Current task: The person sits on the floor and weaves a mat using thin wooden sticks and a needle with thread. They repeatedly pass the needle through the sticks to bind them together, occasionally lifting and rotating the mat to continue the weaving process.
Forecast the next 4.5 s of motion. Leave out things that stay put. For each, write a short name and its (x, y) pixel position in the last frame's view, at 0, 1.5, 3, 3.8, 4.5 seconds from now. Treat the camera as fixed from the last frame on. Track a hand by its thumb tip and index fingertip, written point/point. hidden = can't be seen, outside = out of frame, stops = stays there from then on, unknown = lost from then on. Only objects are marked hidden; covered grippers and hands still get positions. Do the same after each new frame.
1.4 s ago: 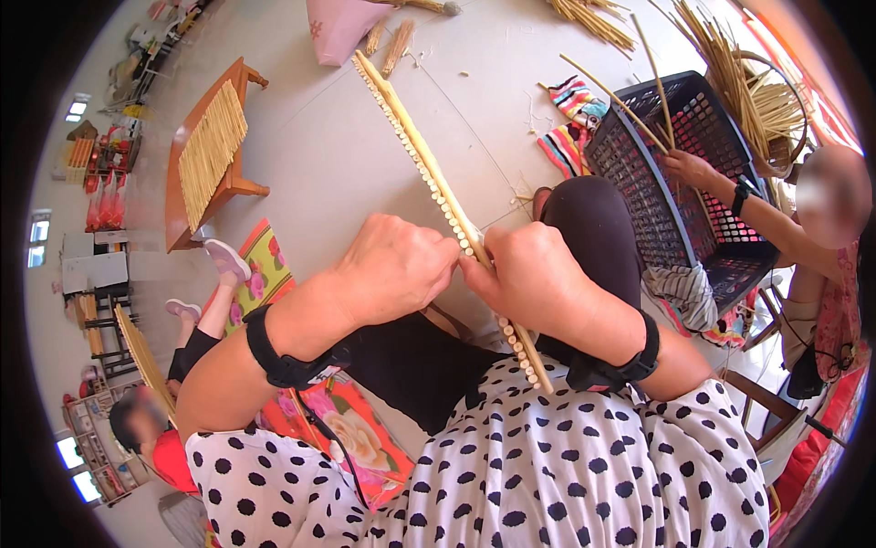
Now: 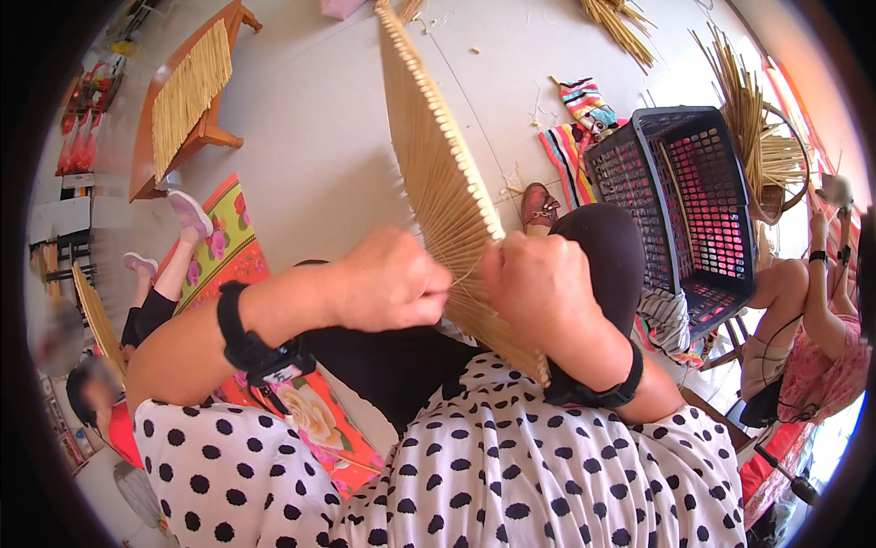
woven stick mat: (441, 199) (431, 208) (459, 217) (464, 222) (470, 219)
needle with white thread: (458, 279) (453, 258) (393, 241) (347, 209) (420, 266)
left hand: (434, 299)/(417, 301) (468, 266)/(456, 243) (378, 270)/(381, 275) (342, 237)/(359, 243) (403, 261)/(395, 262)
right hand: (488, 244)/(516, 268) (486, 252)/(514, 268) (529, 233)/(552, 258) (523, 225)/(554, 252) (531, 222)/(546, 228)

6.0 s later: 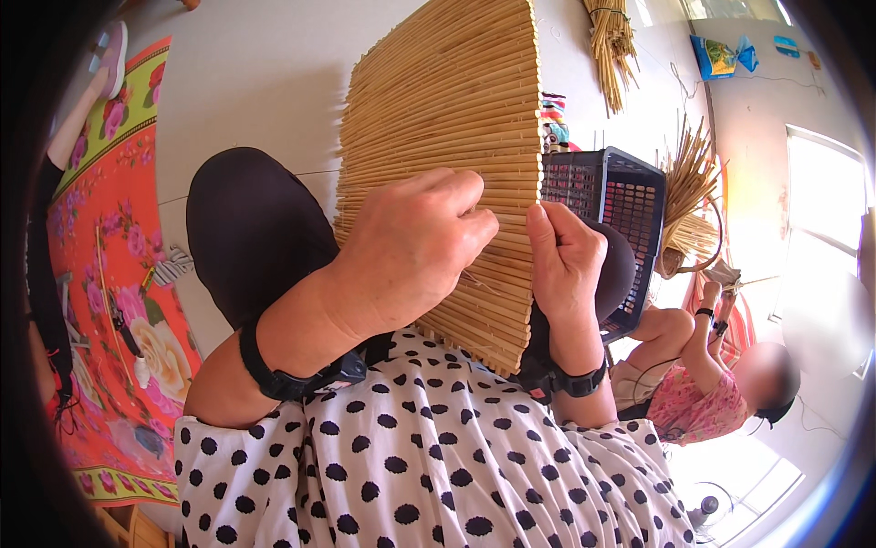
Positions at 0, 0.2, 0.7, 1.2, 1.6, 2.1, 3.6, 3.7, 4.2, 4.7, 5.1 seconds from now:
woven stick mat: (445, 164) (443, 163) (450, 151) (457, 157) (464, 151) (476, 158) (490, 143) (485, 145) (434, 160) (400, 149) (409, 150)
needle with white thread: hidden hidden hidden hidden hidden (443, 228) hidden (392, 230) hidden hidden hidden
left hand: (465, 233)/(474, 228) (476, 234)/(473, 236) (468, 218)/(468, 211) (457, 220)/(443, 219) (440, 219)/(439, 218) (426, 229)/(429, 225) (408, 217)/(409, 214) (390, 213)/(388, 210) (359, 160)/(326, 158) (367, 182)/(324, 147) (371, 175)/(336, 135)
right hand: (529, 205)/(530, 214) (528, 206)/(528, 217) (512, 200)/(516, 213) (505, 202)/(510, 221) (495, 199)/(500, 225) (491, 260)/(497, 228) (453, 293)/(481, 230) (444, 307)/(471, 231) (382, 342)/(410, 236) (365, 352)/(386, 241) (374, 349)/(394, 239)

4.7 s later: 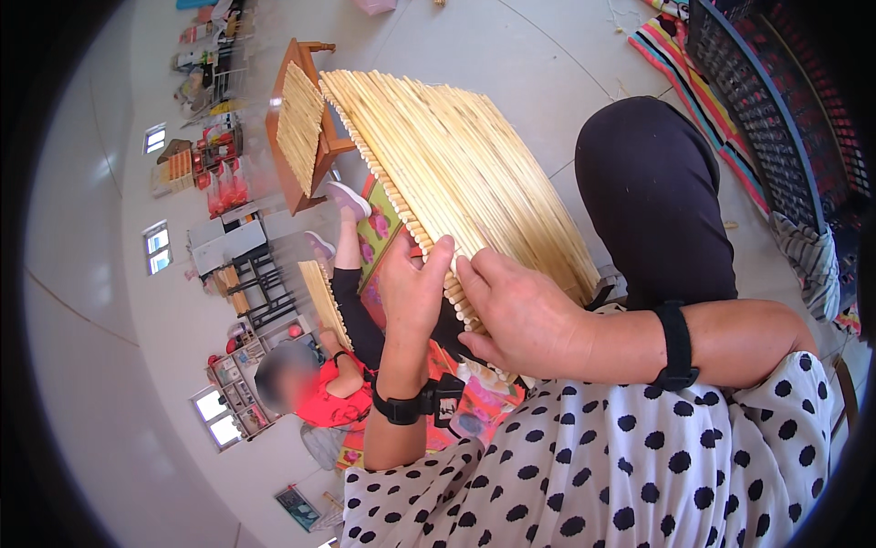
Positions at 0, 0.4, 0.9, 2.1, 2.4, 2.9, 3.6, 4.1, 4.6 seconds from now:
woven stick mat: (458, 199) (465, 194) (466, 193) (437, 180) (402, 157) (400, 145) (373, 207) (357, 190) (381, 173)
needle with white thread: hidden hidden hidden hidden hidden hidden (409, 203) (406, 168) (392, 193)
left hand: (447, 234)/(433, 221) (447, 229)/(430, 213) (456, 223)/(439, 198) (415, 295)/(388, 241) (348, 360)/(320, 297) (342, 376)/(314, 307) (282, 222)/(303, 164) (272, 179)/(296, 140) (277, 182)/(287, 166)
right hand: (472, 337)/(468, 264) (474, 335)/(472, 261) (476, 334)/(474, 258) (550, 215)/(528, 194) (588, 156)/(558, 128) (592, 155)/(564, 127) (478, 94)/(413, 37) (420, 133)/(401, 92) (416, 164)/(417, 147)

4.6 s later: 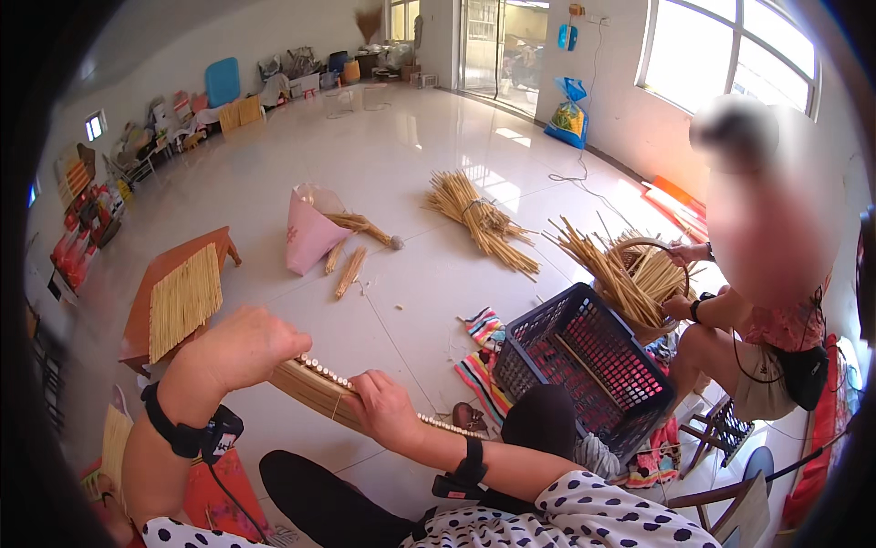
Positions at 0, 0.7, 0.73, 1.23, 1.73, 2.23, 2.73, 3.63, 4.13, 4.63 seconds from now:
woven stick mat: (335, 393) (317, 399) (311, 398) (331, 414) (305, 412) (340, 416) (315, 415) (324, 437) (332, 406) (361, 381)
needle with white thread: (337, 407) (338, 418) (338, 419) (338, 427) (343, 443) (351, 419) (340, 441) (343, 454) (384, 408) hidden
left hand: (274, 355)/(293, 353) (284, 365)/(299, 364) (280, 363)/(296, 361) (291, 394)/(287, 391) (348, 447)/(336, 462) (314, 463)/(297, 472) (337, 445)/(322, 445) (254, 446)/(250, 441) outside (306, 541)/(307, 545)
right hand: (344, 399)/(352, 390) (336, 427)/(348, 418) (332, 425)/(344, 417) (353, 417)/(361, 414) (356, 441)/(357, 428) (368, 409)/(373, 395) (354, 438)/(353, 420) (348, 447)/(345, 430) (383, 403)/(389, 389) (427, 381)/(435, 360)

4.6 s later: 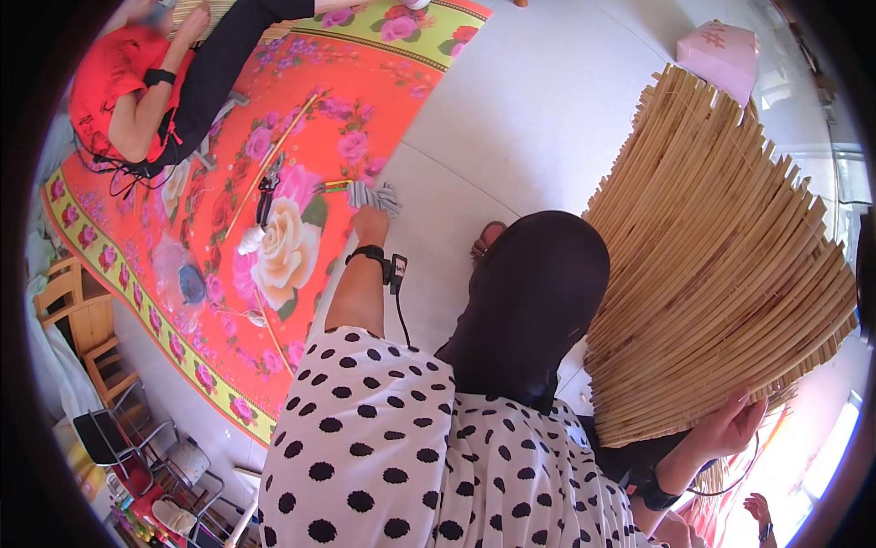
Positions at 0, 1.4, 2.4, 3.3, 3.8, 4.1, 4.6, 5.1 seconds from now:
woven stick mat: (705, 267) (704, 297) (763, 306) (745, 306) (733, 332) (725, 331) (714, 328) (714, 319)
needle with white thread: hidden (712, 328) hidden hidden (699, 367) (701, 347) (690, 355) (688, 367)
gray and white striped cloth: (374, 199) (442, 126) (740, 416) (703, 420) (706, 424) (697, 407) (386, 188) (530, 311)
left hand: (381, 211)/(375, 214) (373, 70)/(393, 58) (723, 362)/(740, 365) (683, 363)/(685, 360) (672, 362)/(676, 364) (658, 338)/(671, 336) (329, 172)/(332, 152) (672, 384)/(699, 352)
right hand: (745, 391)/(757, 385) (725, 344)/(740, 345) (707, 358)/(735, 356) (686, 363)/(711, 354) (718, 352)/(742, 354) (716, 356)/(757, 357) (717, 361)/(748, 365) (701, 368)/(738, 370)

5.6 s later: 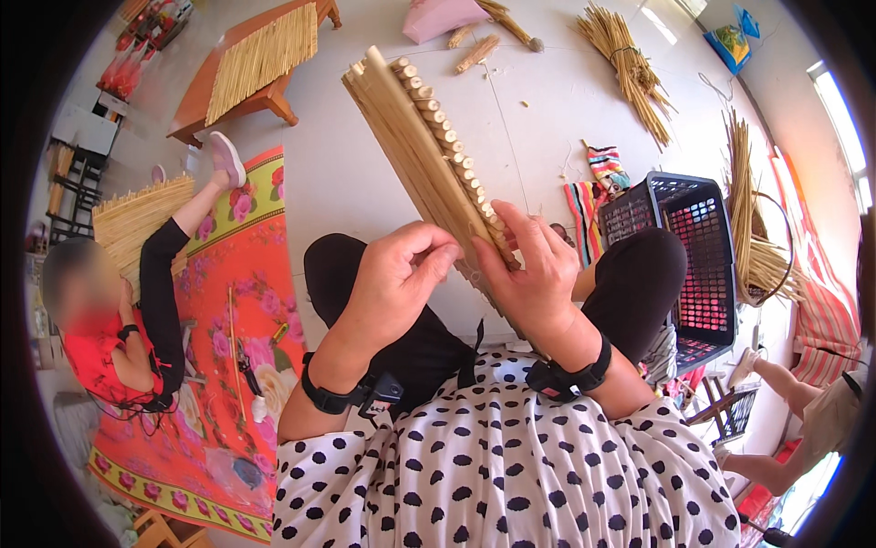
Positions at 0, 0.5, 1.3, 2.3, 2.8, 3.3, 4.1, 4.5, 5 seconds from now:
woven stick mat: (438, 178) (397, 171) (427, 203) (377, 221) (360, 232) (362, 231) (343, 239) stops
needle with white thread: hidden hidden (387, 282) (330, 301) (315, 296) (299, 317) (290, 327) (270, 321) (283, 317)
left hand: (449, 248)/(453, 250) (426, 251)/(430, 257) (378, 299)/(369, 315) (309, 296)/(318, 321) (259, 289)/(281, 301) (312, 322)/(298, 312) (252, 305)/(259, 279) (272, 313)/(271, 282) (279, 314)/(284, 283)
right hand: (480, 238)/(497, 201) (446, 262)/(463, 219) (445, 286)/(436, 228) (396, 305)/(385, 253) (382, 307)/(372, 258) (394, 327)/(386, 280) (378, 339)/(357, 279) (374, 343)/(350, 284) (377, 335)/(357, 289)

